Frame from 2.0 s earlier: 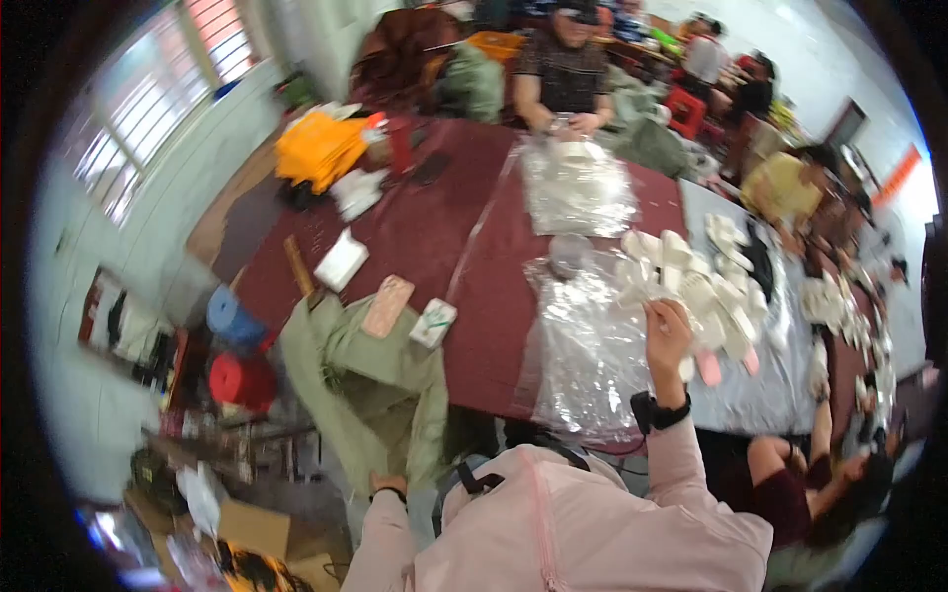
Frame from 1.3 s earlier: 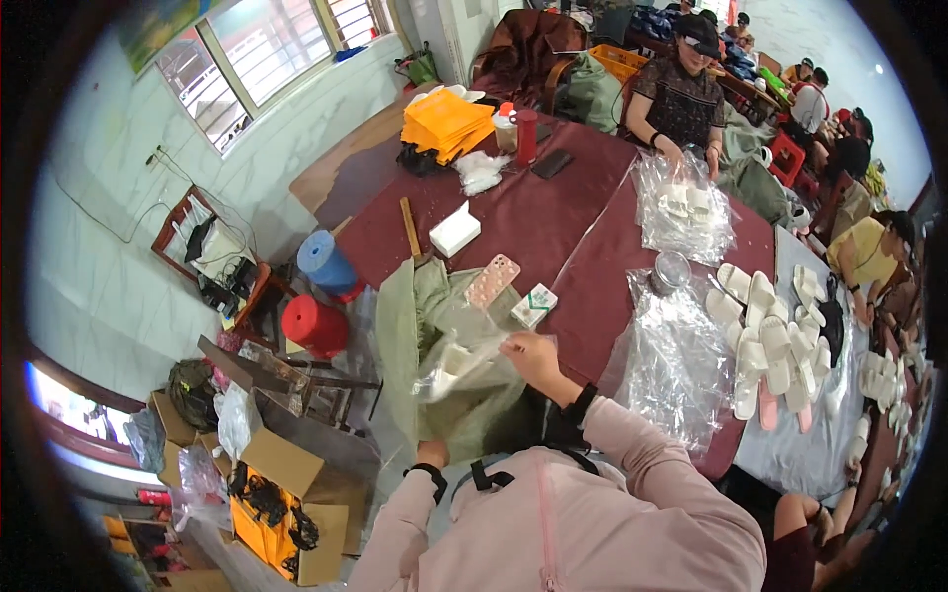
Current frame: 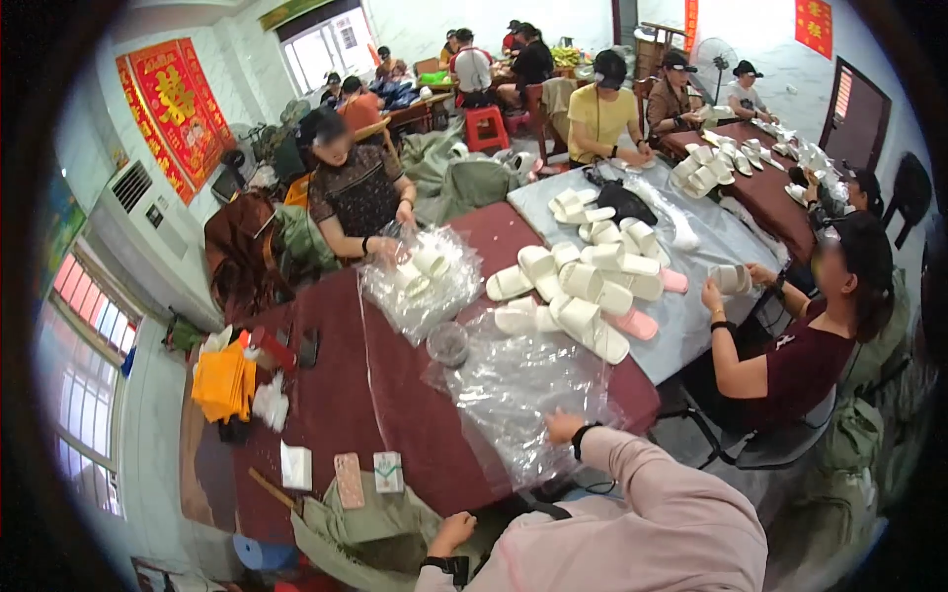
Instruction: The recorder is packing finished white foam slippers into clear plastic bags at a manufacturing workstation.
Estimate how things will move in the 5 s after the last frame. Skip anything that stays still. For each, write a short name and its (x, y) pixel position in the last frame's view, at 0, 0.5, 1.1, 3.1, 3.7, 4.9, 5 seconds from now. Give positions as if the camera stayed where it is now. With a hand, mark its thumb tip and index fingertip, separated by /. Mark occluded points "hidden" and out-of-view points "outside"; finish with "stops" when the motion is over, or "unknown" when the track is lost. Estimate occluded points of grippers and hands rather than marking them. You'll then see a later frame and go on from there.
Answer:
green woven sack: (370, 536) (395, 476) stops
round clear plastic container: (447, 343) (447, 343) (447, 346) (459, 360) stops
left hand: (474, 518)/(472, 522) (466, 414)/(456, 401) (461, 369)/(444, 339) (516, 462)/(523, 444) (517, 463)/(527, 443) (541, 463)/(522, 446) (542, 462)/(522, 446)
right hand: (545, 440)/(546, 416) (533, 442)/(519, 431) (537, 462)/(526, 449) (540, 455)/(541, 446) (548, 440)/(546, 435) (591, 367)/(600, 346) (593, 368)/(601, 345)

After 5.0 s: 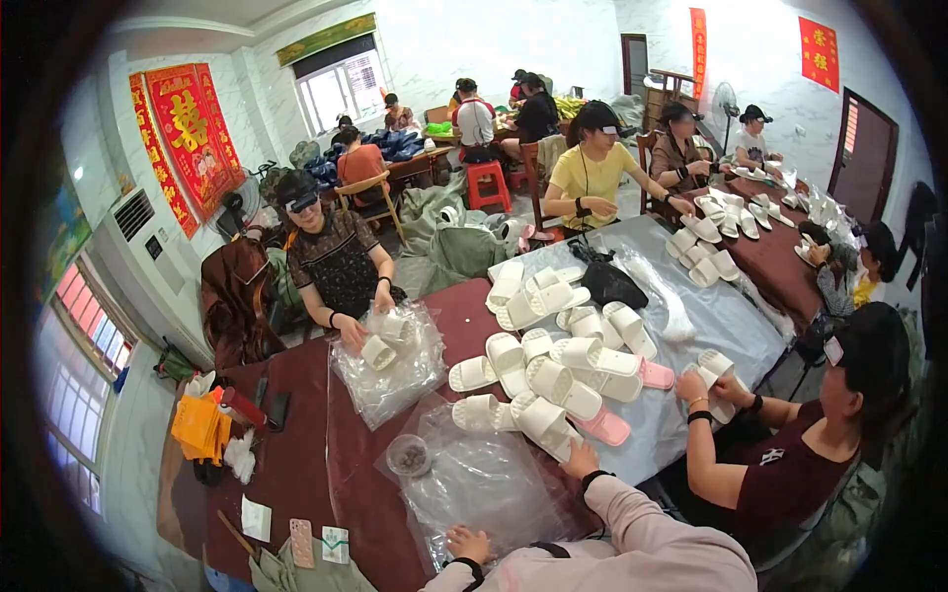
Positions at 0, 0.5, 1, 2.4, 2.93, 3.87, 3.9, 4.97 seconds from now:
white foam slipper: (547, 425) (549, 429) (560, 433) (536, 393) (534, 394) (510, 466) stops
white foam slipper: (564, 388) (564, 388) (564, 388) hidden hidden (543, 434) stops
left hand: (495, 553)/(478, 534) (496, 554)/(479, 535) (496, 553)/(478, 532) (495, 553)/(477, 535) (496, 553)/(480, 532) (496, 550)/(479, 528) (495, 551)/(479, 530) (504, 563)/(501, 539)
right hand: (560, 465)/(573, 441) (567, 471)/(576, 438) (573, 476)/(584, 442) (554, 459)/(543, 443) (555, 465)/(544, 446) (533, 502)/(541, 460) (536, 500)/(543, 459) (526, 469)/(523, 452)

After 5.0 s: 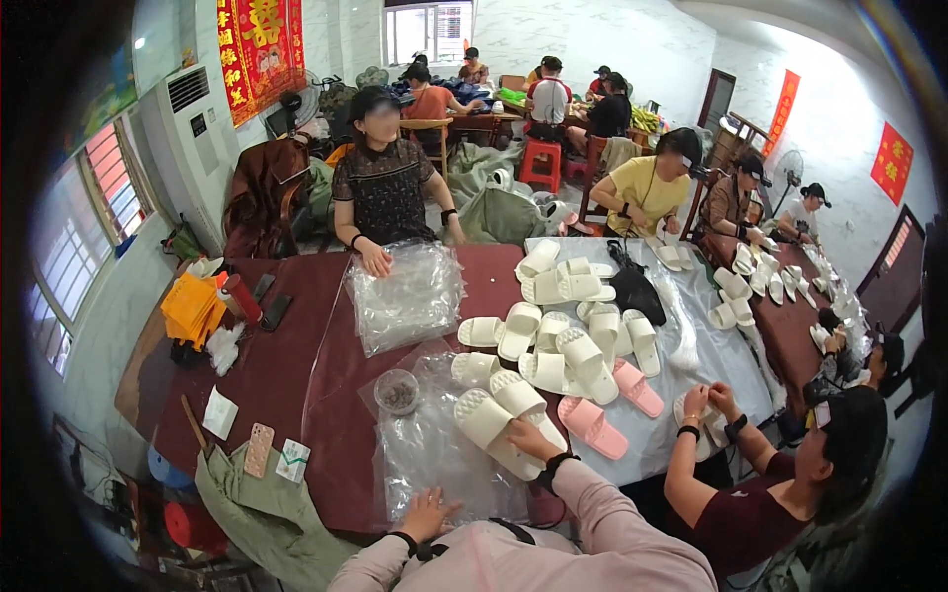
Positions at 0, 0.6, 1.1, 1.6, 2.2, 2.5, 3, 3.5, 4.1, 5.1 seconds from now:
white foam slipper: (498, 434) (497, 521) (491, 560) (506, 540) (497, 558) (514, 535) (516, 525) (525, 499) (508, 454) (467, 452)
white foam slipper: (527, 408) (494, 482) (494, 528) (529, 509) (527, 517) (550, 506) (556, 502) (553, 496) (559, 460) (520, 461)
clear plastic bag: (444, 451) (444, 451) (444, 451) (455, 452) (452, 452) (454, 457) (451, 460) (460, 462) (493, 469) (481, 467)
left hand: (452, 528)/(457, 503) (446, 515)/(452, 496) (449, 487)/(455, 480) (465, 494)/(475, 480) (468, 493)/(478, 481) (472, 498)/(482, 483) (471, 482)/(478, 464) (496, 506)/(512, 486) (507, 541)/(533, 529) (457, 497)/(473, 490)
right hand: (505, 441)/(506, 423) (525, 516)/(509, 501) (514, 558)/(499, 547) (521, 544)/(519, 529) (518, 558)/(510, 543) (529, 536)/(528, 524) (529, 525)/(531, 514) (498, 531)/(505, 522) (503, 490)/(521, 475) (472, 483)/(488, 475)

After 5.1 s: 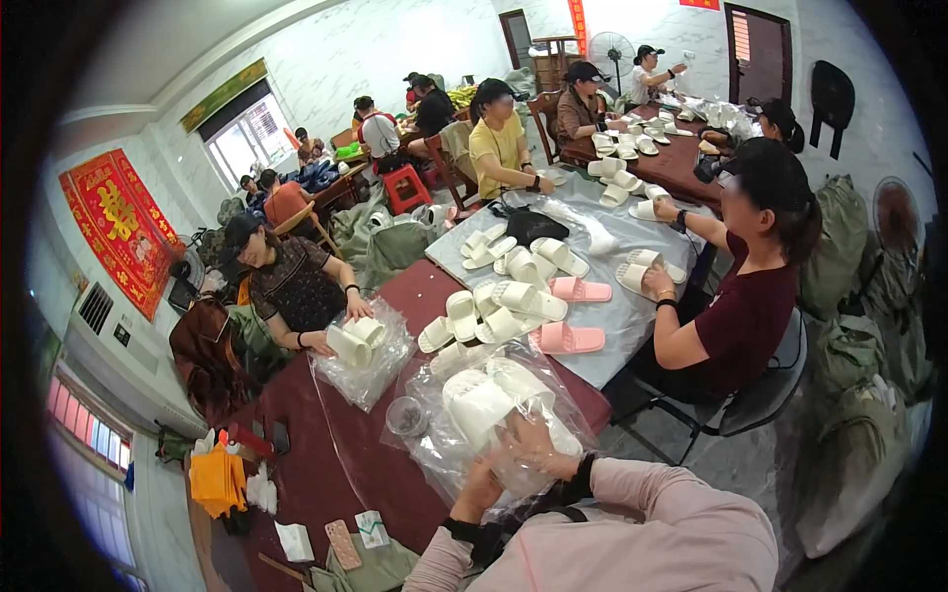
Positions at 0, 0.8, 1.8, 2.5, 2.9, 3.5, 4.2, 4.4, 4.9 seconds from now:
green woven sack: (358, 571) (358, 571) (358, 571) (358, 571) (358, 571) outside outside outside outside
white foam slipper: (481, 414) (465, 442) (489, 428) (477, 499) (504, 516) (418, 554) (427, 577) (428, 587) (440, 585)
white foam slipper: (530, 400) (497, 425) (490, 402) (450, 496) (469, 524) (394, 543) (391, 575) (399, 590) (401, 583)
clear plastic bag: (496, 414) (482, 443) (493, 422) (471, 496) (477, 518) (407, 546) (409, 569) (414, 583) (421, 582)
left hand: (498, 450)/(508, 439) (461, 448)/(474, 441) (442, 436)/(449, 443) (499, 466)/(513, 473) (430, 541)/(447, 540) (455, 571)/(433, 578) outside/(507, 590) outside (511, 589)/outside
right hand: (502, 434)/(511, 421) (524, 449)/(518, 428) (513, 397)/(511, 383) (529, 445)/(496, 440) (499, 476)/(486, 475) (443, 529)/(426, 521) (414, 556)/(410, 551) (411, 568)/(405, 566) (407, 578)/(400, 567)

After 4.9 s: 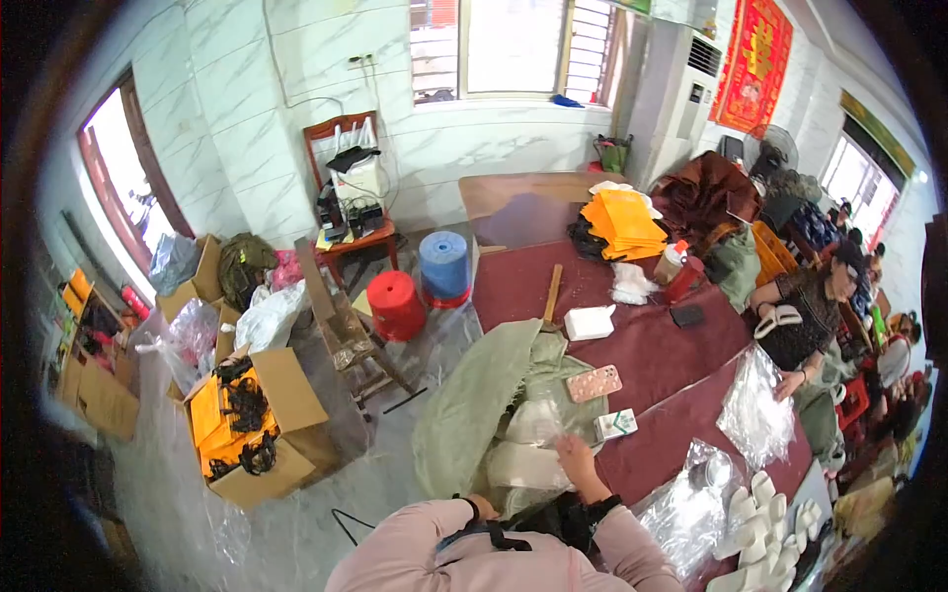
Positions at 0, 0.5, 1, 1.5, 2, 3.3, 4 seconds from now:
green woven sack: (496, 414) (506, 419) (518, 422) (564, 413) stops
round clear plastic container: (711, 469) (711, 469) (711, 469) (711, 469) (711, 469) (716, 467) (731, 445)
white foam slipper: (526, 465) (489, 470) (489, 470) hidden hidden hidden hidden
white foam slipper: (533, 425) (511, 439) (511, 439) hidden hidden hidden hidden
clear plastic bag: (530, 444) (500, 453) (500, 453) hidden hidden hidden hidden
left hand: (497, 521)/(485, 516) (484, 520)/(492, 518) (496, 528)/(497, 525) (609, 558)/(623, 554) (605, 551)/(622, 547) (685, 490)/(706, 465) (704, 454)/(716, 441)
right hand: (556, 450)/(567, 442) (564, 503)/(571, 493) (657, 525)/(676, 513) (624, 583)/(644, 573) (613, 587)/(628, 578) (621, 573)/(630, 555) (632, 552)/(652, 539)

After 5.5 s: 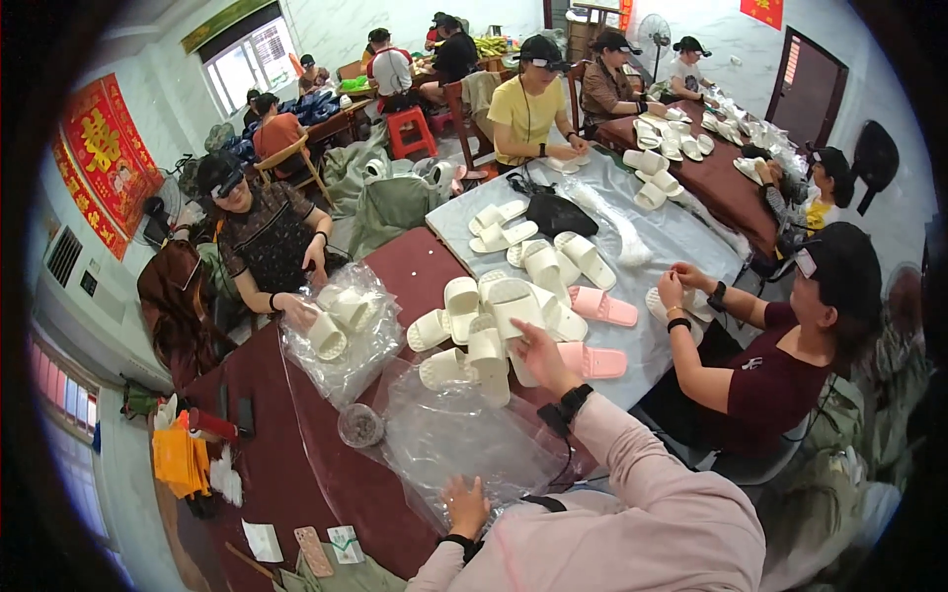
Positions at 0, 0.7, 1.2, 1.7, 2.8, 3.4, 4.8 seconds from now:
white foam slipper: (518, 323) (507, 401) (511, 421) (505, 423) (513, 420) stops
white foam slipper: (489, 360) (477, 458) (479, 437) stops
right hand: (529, 331)/(514, 325) (520, 406)/(501, 397) (488, 425)/(483, 417) (513, 458)/(513, 425) (516, 463)/(512, 434) (513, 465)/(506, 436) (524, 464)/(519, 438)

